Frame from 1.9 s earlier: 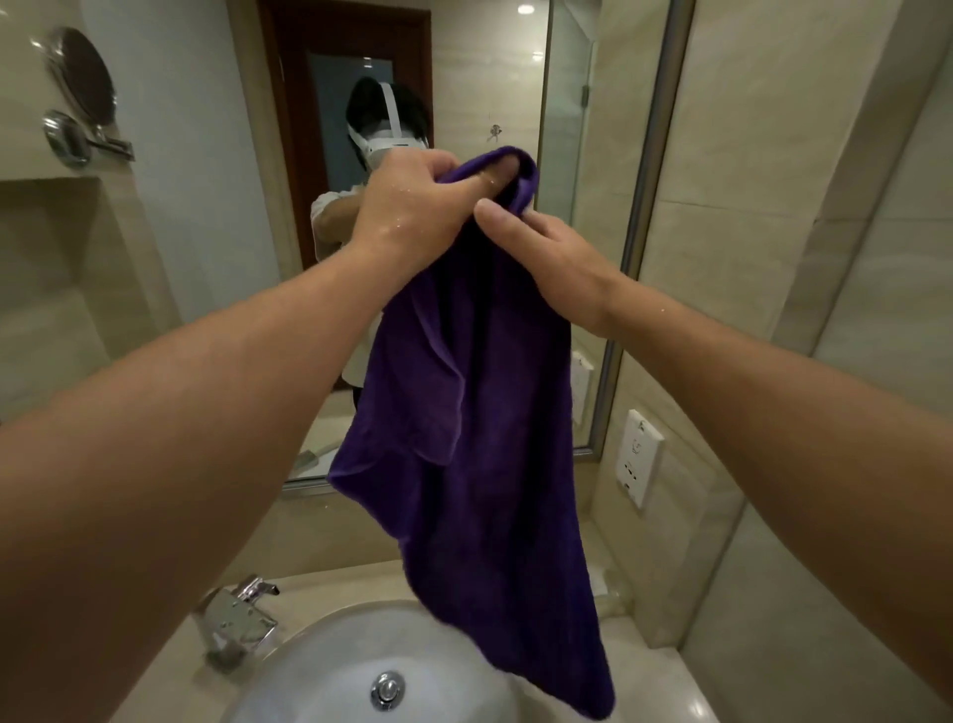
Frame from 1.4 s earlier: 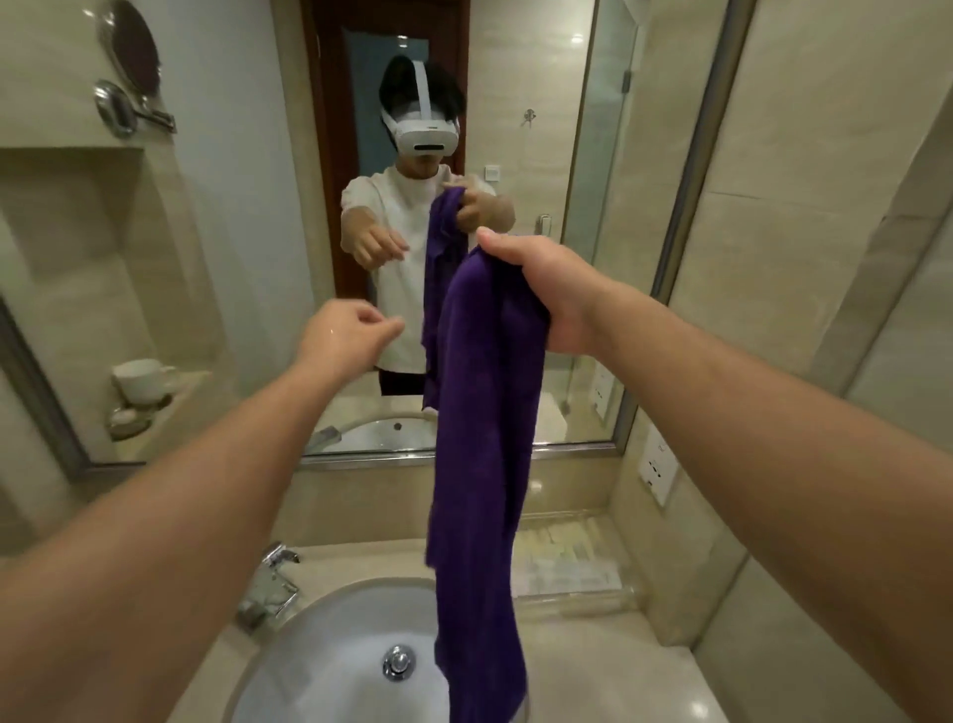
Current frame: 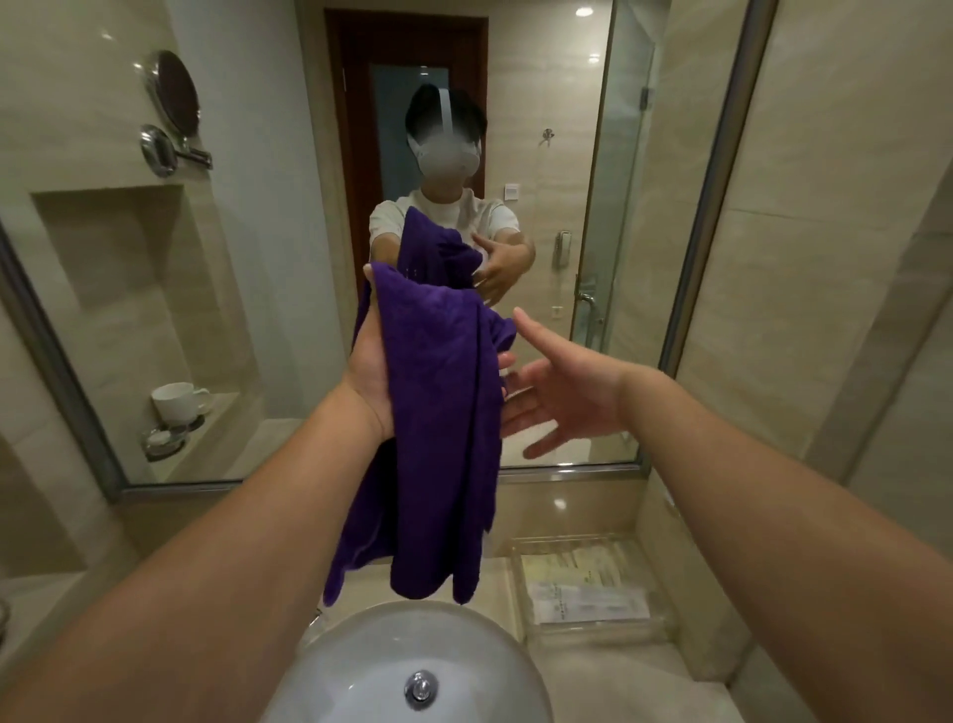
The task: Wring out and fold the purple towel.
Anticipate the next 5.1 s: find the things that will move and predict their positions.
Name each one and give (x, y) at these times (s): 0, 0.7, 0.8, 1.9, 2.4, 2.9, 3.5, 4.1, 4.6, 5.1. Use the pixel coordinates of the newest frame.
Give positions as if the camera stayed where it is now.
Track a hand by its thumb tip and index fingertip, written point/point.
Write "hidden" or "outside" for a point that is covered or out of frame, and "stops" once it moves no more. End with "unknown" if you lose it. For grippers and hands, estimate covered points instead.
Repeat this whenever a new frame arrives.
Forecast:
purple towel: (432, 432) (379, 447) (372, 451) (401, 425) (340, 365) (222, 421) (128, 411) outside outside outside
left hand: (407, 274)/(497, 302) (318, 256)/(408, 291) (313, 257)/(405, 300) (234, 282)/(237, 272) (137, 206)/(136, 215) outside outside outside outside outside
right hand: (514, 312)/(484, 405) (439, 333)/(424, 369) (439, 334)/(422, 367) (526, 277)/(533, 278) (488, 261)/(484, 234) (390, 248)/(377, 231) (317, 252)/(314, 241) (192, 367)/(183, 357) (151, 485)/(142, 480) (132, 536)/(127, 529)

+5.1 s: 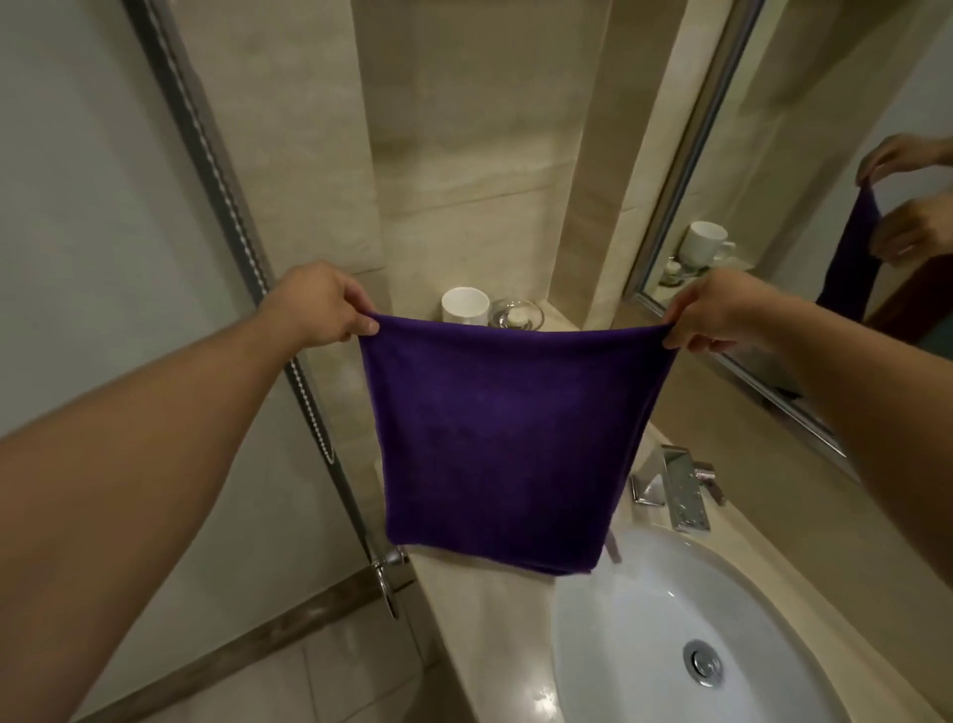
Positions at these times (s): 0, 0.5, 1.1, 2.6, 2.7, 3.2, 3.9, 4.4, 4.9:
purple towel: (506, 440) (485, 426) (512, 552) (493, 503) (494, 503) (495, 501) (496, 496) stops
left hand: (374, 330)/(373, 324) (372, 428)/(378, 420) (408, 681)/(418, 670) (397, 475)/(400, 469) (396, 473)/(398, 469) (437, 463)/(434, 460) (444, 458)/(446, 438) (475, 476)/(455, 450) (478, 498)/(461, 471)
right hand: (670, 347)/(671, 337) (643, 412)/(634, 407) (676, 601)/(660, 599) (571, 435)/(560, 434) (568, 435)/(559, 435) (531, 440)/(530, 438) (559, 437)/(554, 425) (516, 465)/(523, 438) (525, 475)/(529, 450)

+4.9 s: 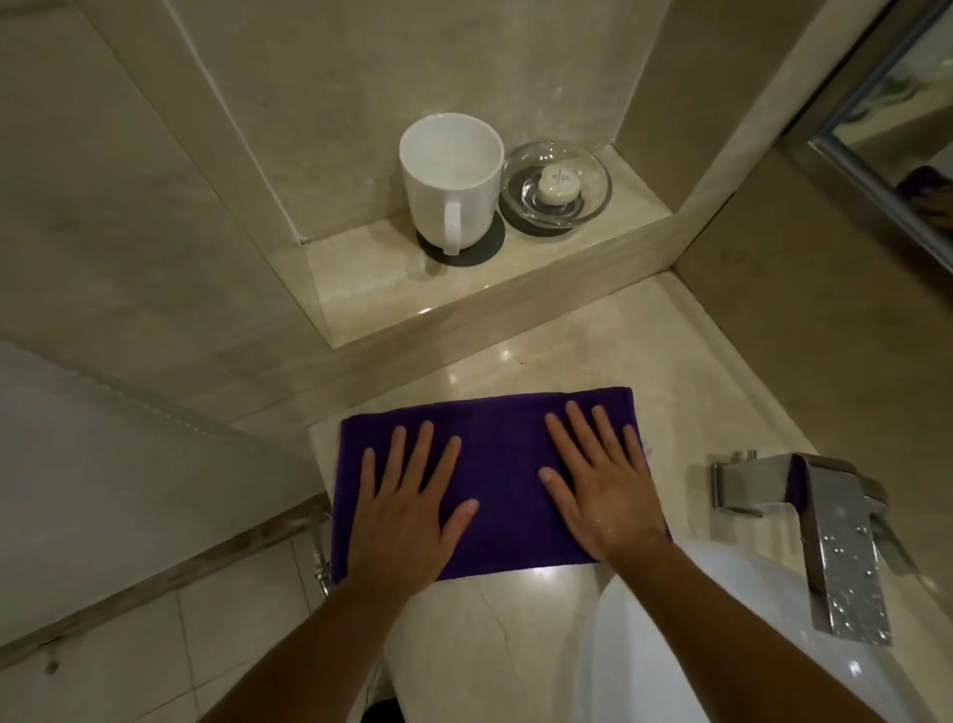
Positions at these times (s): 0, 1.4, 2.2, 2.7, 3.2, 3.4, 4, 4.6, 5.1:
purple towel: (499, 483) (465, 530) (436, 539) (482, 574) (577, 388) (542, 522) (494, 624) (493, 550) (494, 510)
left hand: (470, 498)/(446, 443) (354, 560)/(346, 556) (272, 449)/(271, 421) (301, 391)/(329, 358) (426, 290)/(451, 262) (430, 571)/(453, 557) outside (412, 499)/(421, 489) (427, 442)/(434, 432)
right hand: (548, 466)/(555, 416) (393, 453)/(378, 449) (533, 386)/(489, 361) (692, 402)/(694, 401) (790, 313)/(738, 284) (671, 556)/(647, 524) outside (564, 493)/(548, 494) (552, 442)/(540, 432)

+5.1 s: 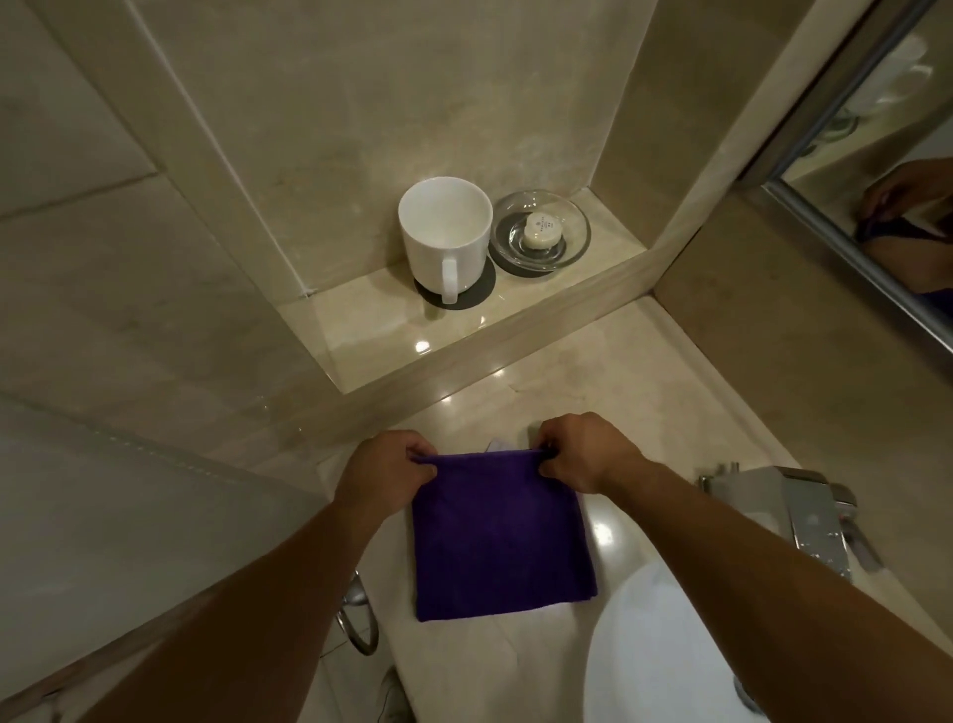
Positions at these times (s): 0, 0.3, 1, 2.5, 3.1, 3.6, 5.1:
purple towel: (499, 534) (499, 535) (531, 566) outside outside outside outside
left hand: (432, 472)/(439, 463) (452, 481)/(448, 443) (490, 535)/(497, 501) outside outside outside outside
right hand: (549, 465)/(538, 457) (528, 478)/(515, 440) (602, 553)/(589, 521) unknown

